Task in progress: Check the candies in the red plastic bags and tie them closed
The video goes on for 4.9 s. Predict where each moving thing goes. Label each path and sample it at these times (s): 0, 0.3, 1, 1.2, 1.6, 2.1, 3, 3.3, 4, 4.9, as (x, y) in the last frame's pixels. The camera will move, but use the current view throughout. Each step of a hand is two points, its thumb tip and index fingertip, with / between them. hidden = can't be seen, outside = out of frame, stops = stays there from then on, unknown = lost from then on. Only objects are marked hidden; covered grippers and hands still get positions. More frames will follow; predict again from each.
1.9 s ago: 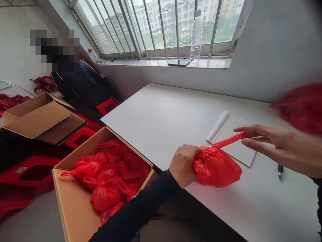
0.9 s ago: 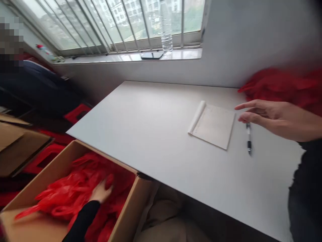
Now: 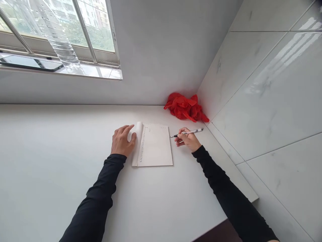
clear pen with black grip: (187, 133) (178, 137) (174, 150) (169, 142) (172, 144) (176, 150) (178, 149) (178, 150) (174, 149) (178, 147)
white notepad: (153, 145) (154, 144) (158, 165) stops
left hand: (133, 134)/(133, 127) (137, 138)/(136, 126) (135, 138)/(139, 136) (135, 131)/(138, 130) (138, 132)/(141, 133) stops
right hand: (178, 135)/(180, 136) (173, 128)/(170, 130) (162, 145)/(159, 144) (155, 139)/(154, 142) (152, 145)/(153, 144) (154, 147)/(153, 145) (154, 147)/(152, 144) (154, 147)/(152, 145) (152, 143)/(151, 141) (154, 147)/(153, 144)

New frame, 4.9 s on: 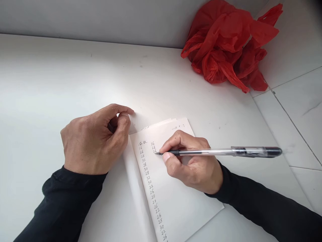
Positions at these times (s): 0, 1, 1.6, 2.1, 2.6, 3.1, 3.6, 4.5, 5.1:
clear pen with black grip: (217, 153) (214, 154) (214, 153) (215, 154) (218, 152) (217, 152) (206, 159) (192, 126) (192, 126)
left hand: (121, 118)/(129, 115) (120, 119)/(129, 116) (120, 119)/(129, 117) (120, 118)/(130, 115) (121, 118)/(130, 115) (121, 118)/(130, 116) (120, 119)/(130, 117) (45, 169)/(78, 160) (70, 156)/(92, 142)
right hand: (166, 161)/(165, 157) (166, 162)/(164, 157) (167, 162)/(165, 159) (167, 164)/(166, 160) (167, 162)/(168, 159) (168, 161)/(168, 159) (183, 134)/(178, 123) (237, 122)/(230, 129) (227, 91)/(224, 87)

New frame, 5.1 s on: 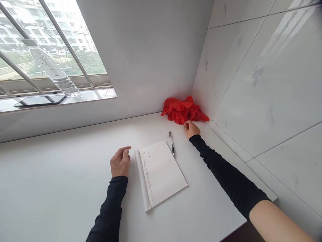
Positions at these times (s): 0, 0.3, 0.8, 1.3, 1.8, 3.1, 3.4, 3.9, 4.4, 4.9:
white notepad: (160, 175) (160, 175) (160, 175) (161, 172) (147, 151) (145, 149) stops
red plastic bag of candies: (180, 114) (180, 118) (183, 129) (183, 133) (186, 136) (150, 193) (154, 196) (158, 202) (153, 201) (147, 194)
left hand: (127, 151)/(131, 149) (129, 148)/(130, 153) (124, 154)/(127, 155) (166, 211)/(174, 201) (159, 177)/(165, 173) (136, 195)/(139, 182) (146, 197)/(145, 181) (141, 195)/(145, 193) (143, 196)/(144, 186) (136, 194)/(132, 184)
right hand: (185, 126)/(185, 124) (185, 129)/(185, 126) (188, 134)/(188, 131) (187, 141)/(187, 141) (188, 139)/(190, 133) (152, 180)/(157, 183) (155, 177)/(153, 172) (158, 187)/(158, 184) (156, 190)/(156, 183) (158, 181)/(156, 171)

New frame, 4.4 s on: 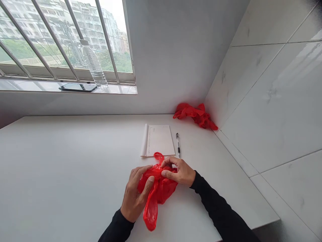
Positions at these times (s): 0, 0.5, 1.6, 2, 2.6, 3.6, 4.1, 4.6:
red plastic bag of candies: (158, 184) (154, 177) (151, 172) (151, 174) (147, 174) (160, 177) (149, 183) (151, 192)
left hand: (151, 177)/(153, 169) (146, 173)/(143, 165) (117, 164)/(123, 166) (127, 164)/(127, 166) (124, 167)/(111, 156) (110, 174)/(107, 178) (112, 203)/(110, 204) (135, 202)/(124, 192)
right hand: (162, 175)/(163, 170) (165, 167)/(165, 159) (184, 147)/(185, 157) (182, 148)/(181, 152) (175, 141)/(181, 150) (190, 138)/(189, 137) unknown

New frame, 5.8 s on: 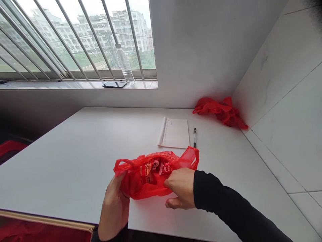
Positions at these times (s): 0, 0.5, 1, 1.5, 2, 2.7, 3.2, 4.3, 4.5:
red plastic bag of candies: (152, 175) (149, 176) (148, 175) (148, 175) (145, 177) (152, 178) (153, 176) (170, 186) (168, 186)
left hand: (131, 171)/(133, 170) (129, 173)/(130, 172) (129, 171)/(134, 169) (130, 175)/(123, 172) (126, 170)/(129, 170) (127, 169)/(125, 161) (101, 158)/(113, 156) (161, 145)/(168, 154) (163, 149)/(167, 151)
right hand: (167, 207)/(175, 195) (163, 203)/(168, 183) unknown

